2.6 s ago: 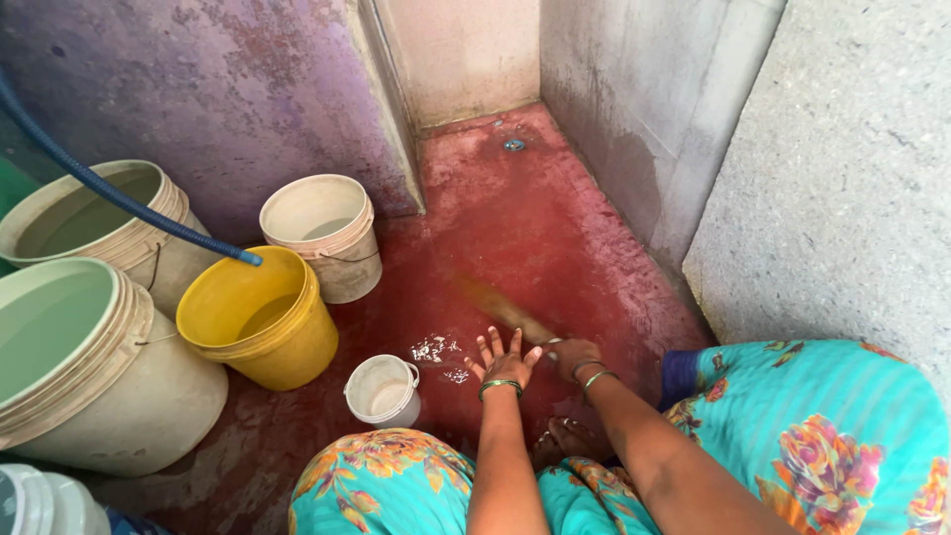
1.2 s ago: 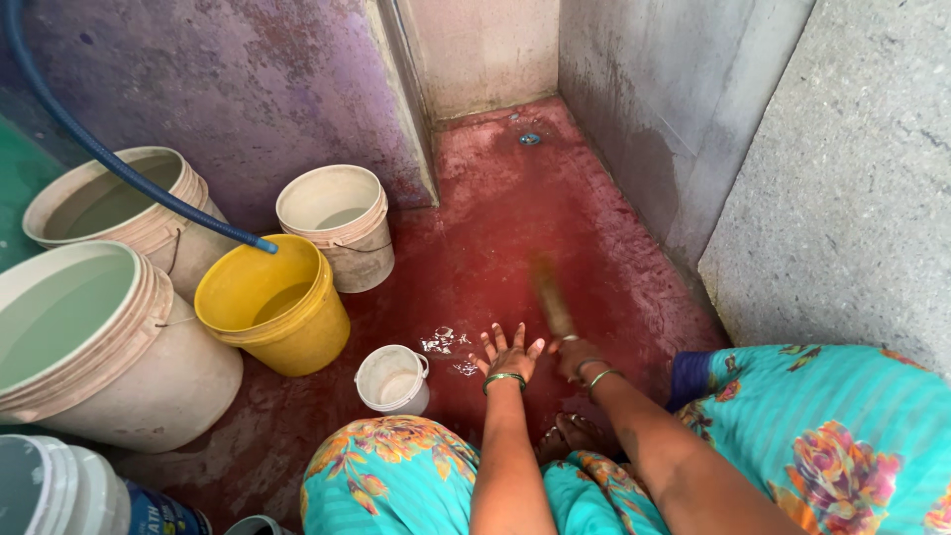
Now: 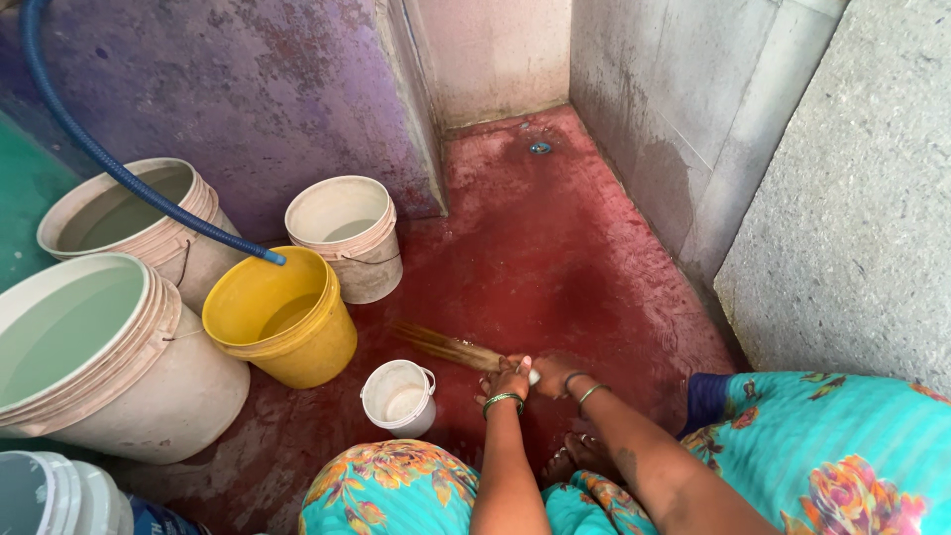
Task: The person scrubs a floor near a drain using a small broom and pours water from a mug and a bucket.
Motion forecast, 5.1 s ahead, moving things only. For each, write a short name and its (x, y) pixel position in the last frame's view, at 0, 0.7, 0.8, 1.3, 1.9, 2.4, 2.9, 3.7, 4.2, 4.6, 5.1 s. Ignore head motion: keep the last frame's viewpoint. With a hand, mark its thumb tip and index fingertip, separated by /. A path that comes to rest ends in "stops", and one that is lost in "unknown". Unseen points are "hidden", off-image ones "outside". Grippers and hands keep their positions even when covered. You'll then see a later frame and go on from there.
small stick broom: (464, 352) (516, 322) (483, 329) (621, 324) (591, 325) (475, 324) (561, 319) (574, 321) (579, 320) (512, 324) (614, 338)
left hand: (528, 357)/(500, 356) (522, 345)/(519, 357) (509, 345)/(517, 357) (601, 386)/(584, 349) (573, 381)/(565, 343) (501, 370)/(475, 361) (550, 365)/(536, 357) (563, 366)/(546, 356) (558, 372)/(547, 352) (523, 370)/(510, 373) (582, 384)/(575, 353)
right hand: (541, 388)/(536, 386) (513, 376)/(517, 376) (522, 382)/(508, 362) (655, 288)/(642, 264) (645, 292)/(631, 266) (653, 304)/(633, 275) (648, 309)/(638, 295) (649, 314)/(647, 307) (651, 314)/(640, 304) (656, 316)/(645, 305) (652, 310)/(648, 301)

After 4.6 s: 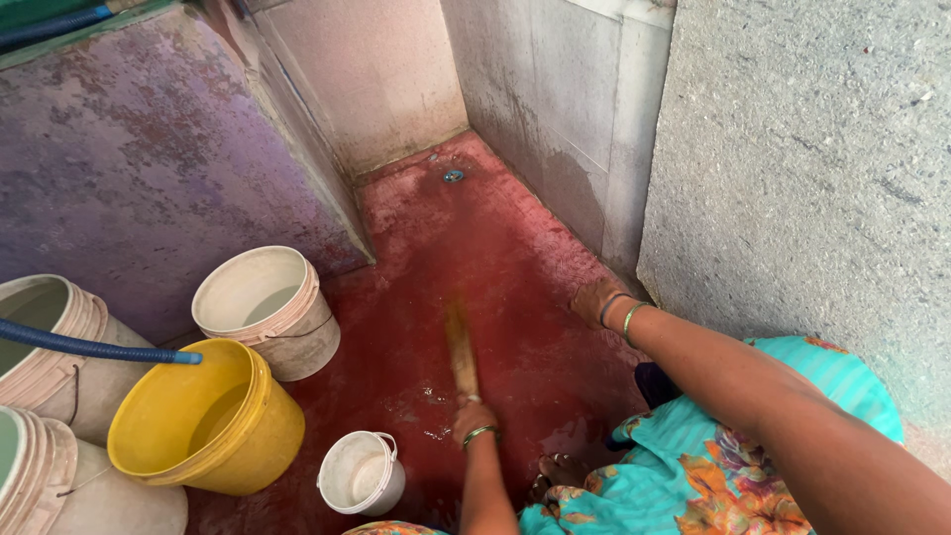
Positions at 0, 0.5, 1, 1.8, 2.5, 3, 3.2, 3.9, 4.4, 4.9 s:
small stick broom: (462, 357) (562, 347) (445, 362) (442, 357) (414, 342) (559, 307) (482, 309) (431, 298) (493, 278) (439, 292)
left hand: (483, 402)/(471, 408) (542, 401)/(530, 371) (474, 400)/(463, 406) (471, 398)/(450, 401) (444, 376)/(432, 385) (550, 370)/(533, 340) (486, 356)/(469, 344) (434, 336)/(421, 327) (468, 330)/(463, 304) (457, 339)/(433, 324)
right hand: (594, 318)/(582, 308) (590, 313)/(585, 303) (593, 319)/(580, 305) (588, 315)/(578, 305) (595, 315)/(589, 304) (600, 310)/(589, 295) (601, 314)/(588, 298) (551, 300)/(555, 288) (523, 299)/(514, 278) (538, 305)/(532, 287)

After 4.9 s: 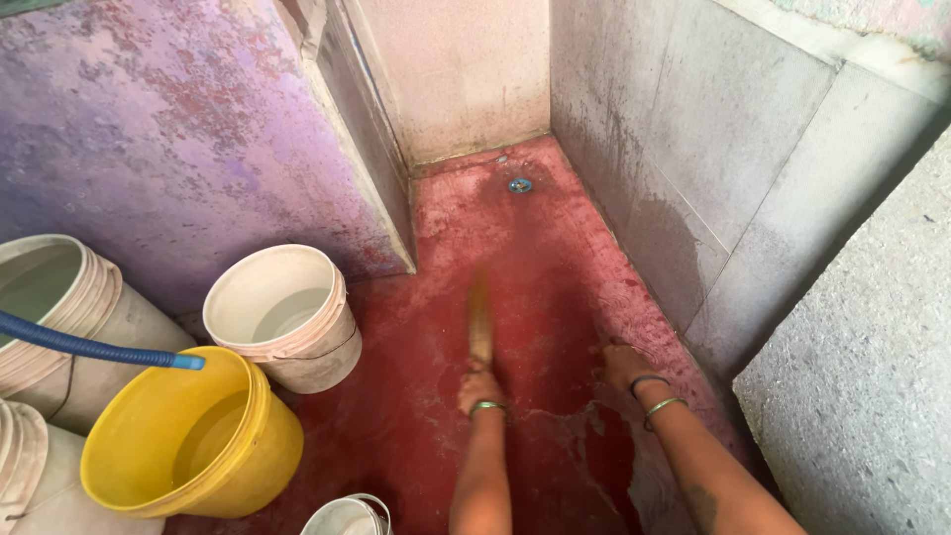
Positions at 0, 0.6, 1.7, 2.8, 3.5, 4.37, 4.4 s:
small stick broom: (480, 324) (437, 336) (476, 409) (580, 417) (556, 412) (448, 496) (444, 489)
left hand: (491, 385)/(467, 359) (460, 393)/(430, 370) (502, 465)/(463, 438) (587, 481)/(560, 457) (587, 467)/(540, 454) (574, 457)/(543, 422) (580, 460)/(547, 422)
right hand: (595, 374)/(591, 347) (605, 378)/(602, 360) (637, 433)/(641, 408) (642, 445)/(629, 403) (605, 447)/(607, 415) (541, 497)/(548, 481) (542, 496)/(549, 479)

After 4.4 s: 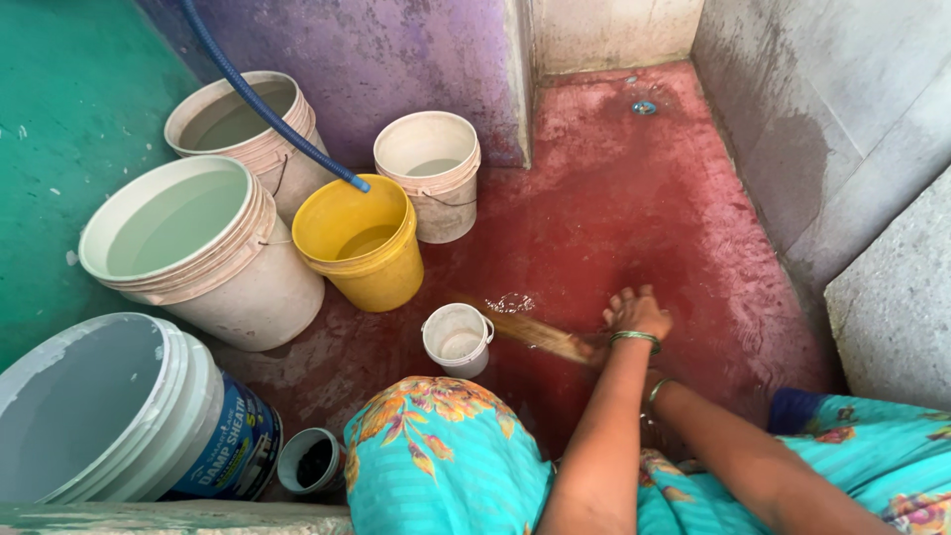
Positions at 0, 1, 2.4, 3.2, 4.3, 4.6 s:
small stick broom: (535, 333) (564, 289) (618, 276) (692, 278) (551, 299) (565, 287)
left hand: (665, 313)/(640, 284) (638, 316)/(639, 291) (648, 333)/(636, 291) stops
right hand: (617, 352)/(624, 345) (640, 351)/(644, 345) (651, 344)/(655, 326) (694, 331)/(705, 306) (606, 355)/(600, 335) (631, 350)/(634, 338)

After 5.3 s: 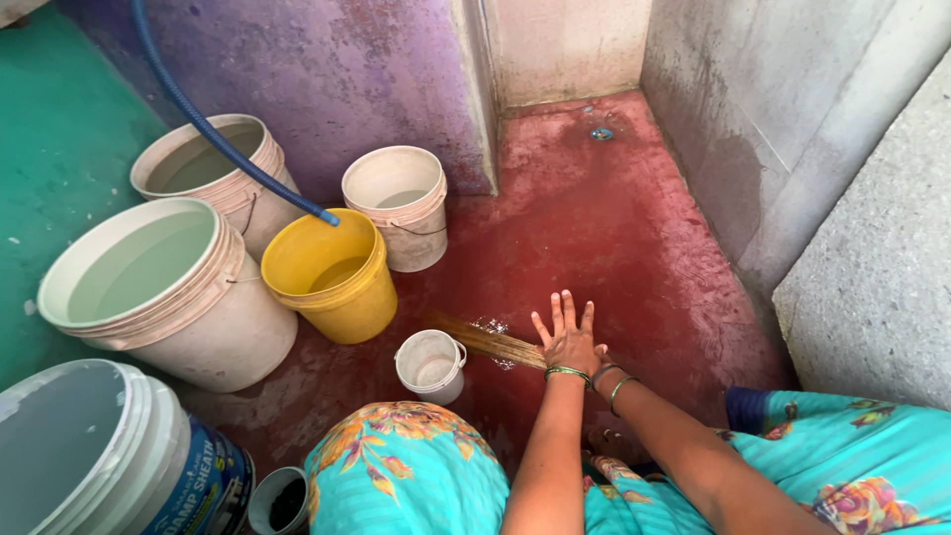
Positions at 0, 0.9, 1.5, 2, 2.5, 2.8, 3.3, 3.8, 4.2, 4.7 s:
small stick broom: (499, 345) (498, 349) (634, 298) (530, 294) (538, 291) (493, 340) (639, 296) (521, 311) (656, 288) (522, 302)
left hand: (606, 348)/(588, 301) (600, 339)/(584, 297) (599, 341)/(582, 297) (599, 340)/(582, 297) (598, 341)/(578, 298) (599, 341)/(579, 298) (600, 345)/(582, 301) (604, 342)/(586, 296) (599, 299)/(603, 253) (588, 310)/(599, 269)
right hand: (570, 373)/(572, 365) (564, 373)/(559, 352) (645, 350)/(647, 340) (608, 353)/(607, 351) (595, 350)/(601, 352) (561, 363)/(561, 349) (647, 348)/(648, 342) (598, 360)/(594, 354) (637, 334)/(648, 326) (594, 357)/(579, 346)

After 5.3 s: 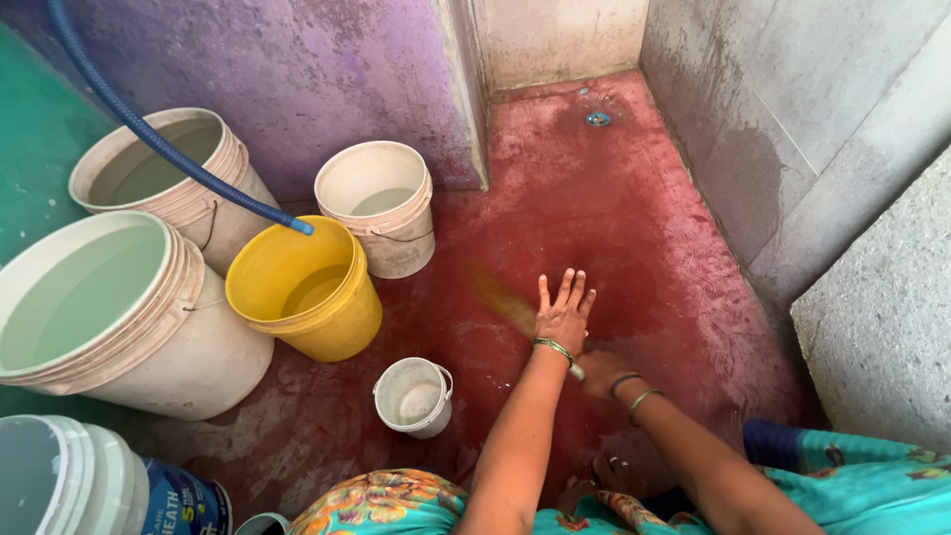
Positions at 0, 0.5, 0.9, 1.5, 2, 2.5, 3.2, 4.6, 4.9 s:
small stick broom: (516, 311) (675, 295) (527, 333) (689, 303) (523, 319) (659, 301) (660, 306) (520, 328) (685, 306)
left hand: (584, 331)/(592, 288) (594, 333)/(601, 288) (612, 345)/(617, 297) (611, 345)/(616, 297) (613, 352)/(617, 303) (605, 348)/(610, 302) stops
right hand: (587, 387)/(580, 378) (673, 362)/(660, 339) (585, 401)/(580, 383) (683, 383)/(669, 357) (576, 383)/(580, 364) (648, 372)/(643, 351) (663, 392)/(651, 359) (594, 392)/(591, 378) (664, 377)/(660, 355)

